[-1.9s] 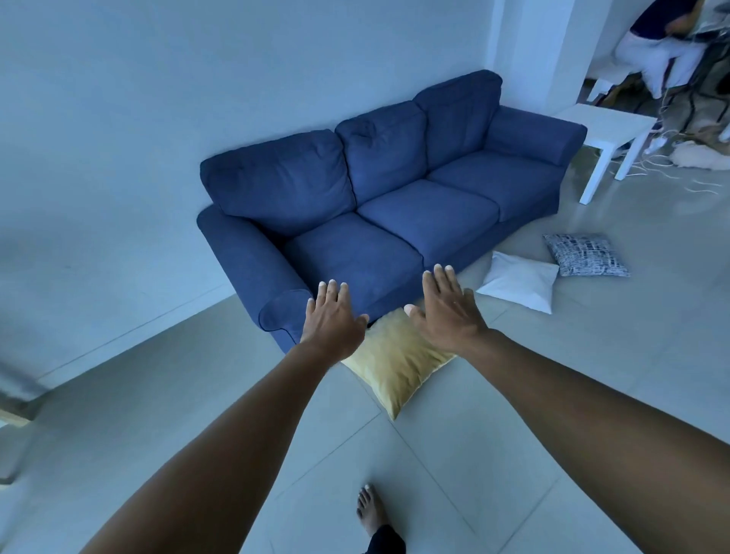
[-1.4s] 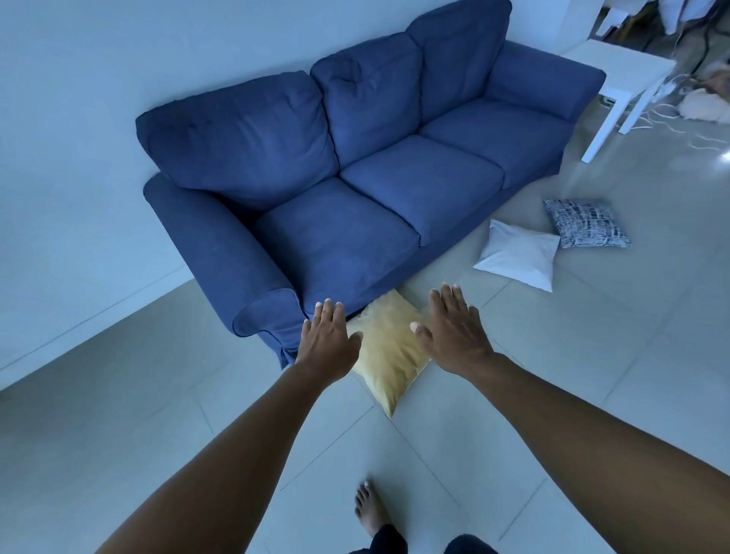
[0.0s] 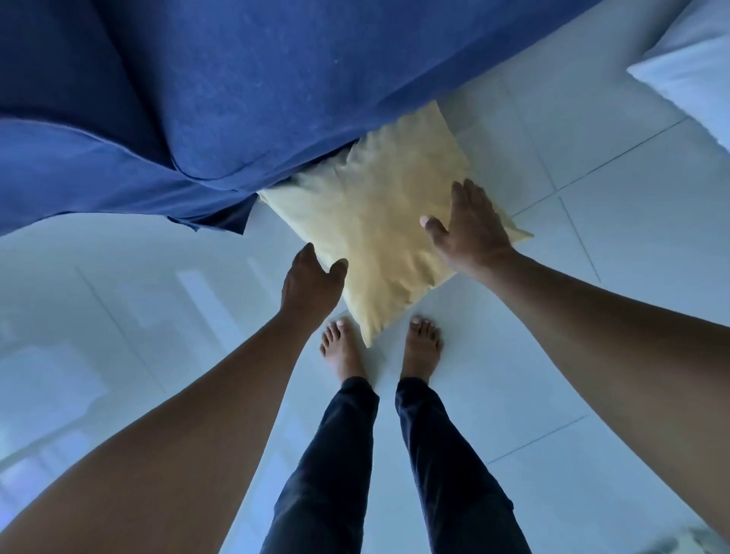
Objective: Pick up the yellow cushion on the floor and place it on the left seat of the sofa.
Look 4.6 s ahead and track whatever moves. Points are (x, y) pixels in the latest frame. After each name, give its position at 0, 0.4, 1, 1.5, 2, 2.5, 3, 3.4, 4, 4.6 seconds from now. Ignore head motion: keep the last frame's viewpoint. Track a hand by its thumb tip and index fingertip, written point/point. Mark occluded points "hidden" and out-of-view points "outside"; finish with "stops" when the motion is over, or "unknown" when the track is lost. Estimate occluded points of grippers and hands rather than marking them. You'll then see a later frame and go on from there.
yellow cushion: (386, 217) (387, 215) (407, 279) (519, 347) hidden hidden hidden hidden hidden hidden
left hand: (342, 256)/(308, 245) (335, 215)/(323, 242) (342, 254)/(337, 285) (334, 319)/(337, 349) unknown
right hand: (427, 213)/(460, 180) (441, 155)/(470, 166) (467, 210)/(474, 249) outside unknown

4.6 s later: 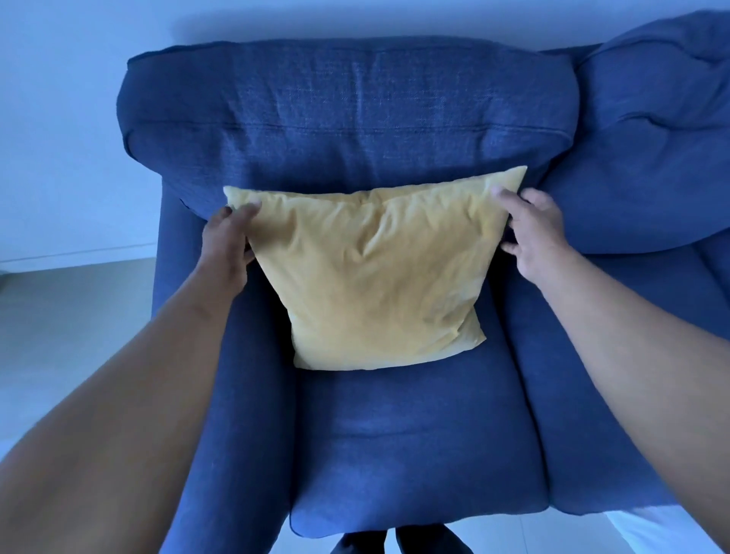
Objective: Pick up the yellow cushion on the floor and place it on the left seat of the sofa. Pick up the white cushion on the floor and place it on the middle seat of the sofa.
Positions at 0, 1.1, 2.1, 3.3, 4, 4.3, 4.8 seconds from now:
yellow cushion: (379, 274) (383, 264) (344, 269) stops
white cushion: (659, 533) (659, 533) (659, 533) (659, 533) (659, 533) (656, 515) (708, 549)
left hand: (265, 202)/(264, 209) (254, 236)/(237, 263) outside outside outside/(720, 479) (706, 480)/(673, 460) outside
right hand: (485, 185)/(496, 191) (522, 209)/(538, 214) outside outside outside outside outside

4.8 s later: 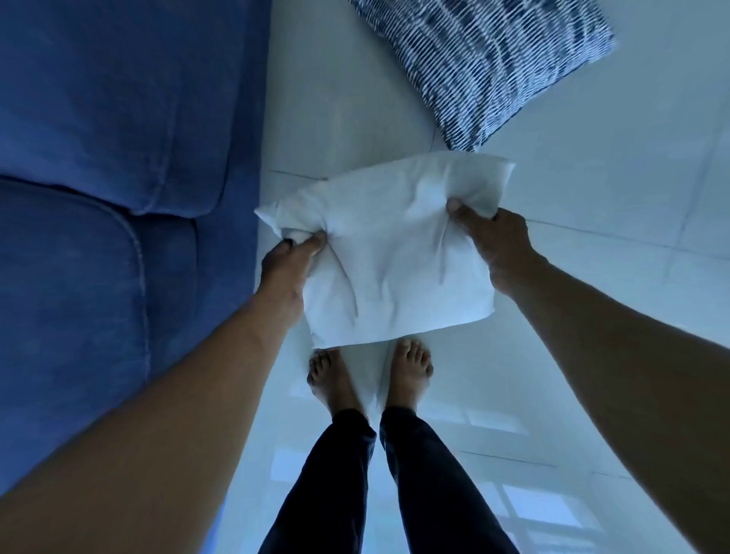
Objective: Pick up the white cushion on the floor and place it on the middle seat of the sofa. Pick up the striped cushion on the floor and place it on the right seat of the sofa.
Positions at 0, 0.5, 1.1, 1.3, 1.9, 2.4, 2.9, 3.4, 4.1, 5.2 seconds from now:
white cushion: (394, 249) (452, 237) hidden hidden hidden outside outside outside outside outside
left hand: (332, 233)/(322, 239) (87, 298)/(164, 257) unknown

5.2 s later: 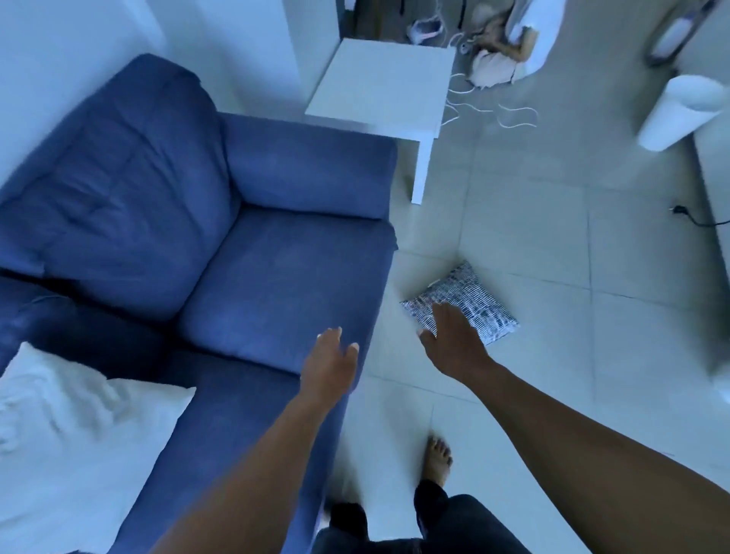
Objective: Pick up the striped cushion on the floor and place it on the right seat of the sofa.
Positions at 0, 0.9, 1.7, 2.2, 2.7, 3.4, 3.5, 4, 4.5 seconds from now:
black and white striped cushion: (465, 304) (465, 304) (461, 311) (469, 295) (486, 244) (419, 179) (397, 178) (277, 195) (206, 203)
left hand: (357, 341)/(340, 325) (470, 254)/(455, 246) (442, 282)/(434, 288) (446, 270)/(444, 282) (450, 221)/(455, 221) (367, 187)/(365, 183) (350, 192)/(348, 188) (231, 219)/(225, 221) (159, 229)/(154, 234)
right hand: (430, 329)/(443, 309) (526, 259)/(543, 251) (494, 312)/(494, 324) (498, 286)/(506, 297) (528, 222)/(529, 231) (459, 138)/(459, 137) (437, 134)/(435, 134) (289, 140)/(291, 138) (204, 146)/(212, 150)

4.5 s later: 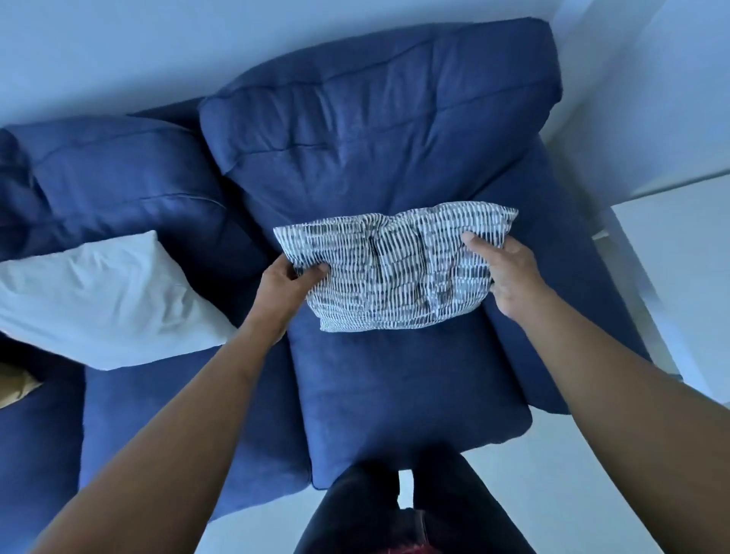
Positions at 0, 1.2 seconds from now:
black and white striped cushion: (397, 268) (384, 209)
left hand: (325, 270)/(319, 261) (300, 206)/(298, 206)
right hand: (461, 236)/(464, 236) (447, 177)/(452, 176)

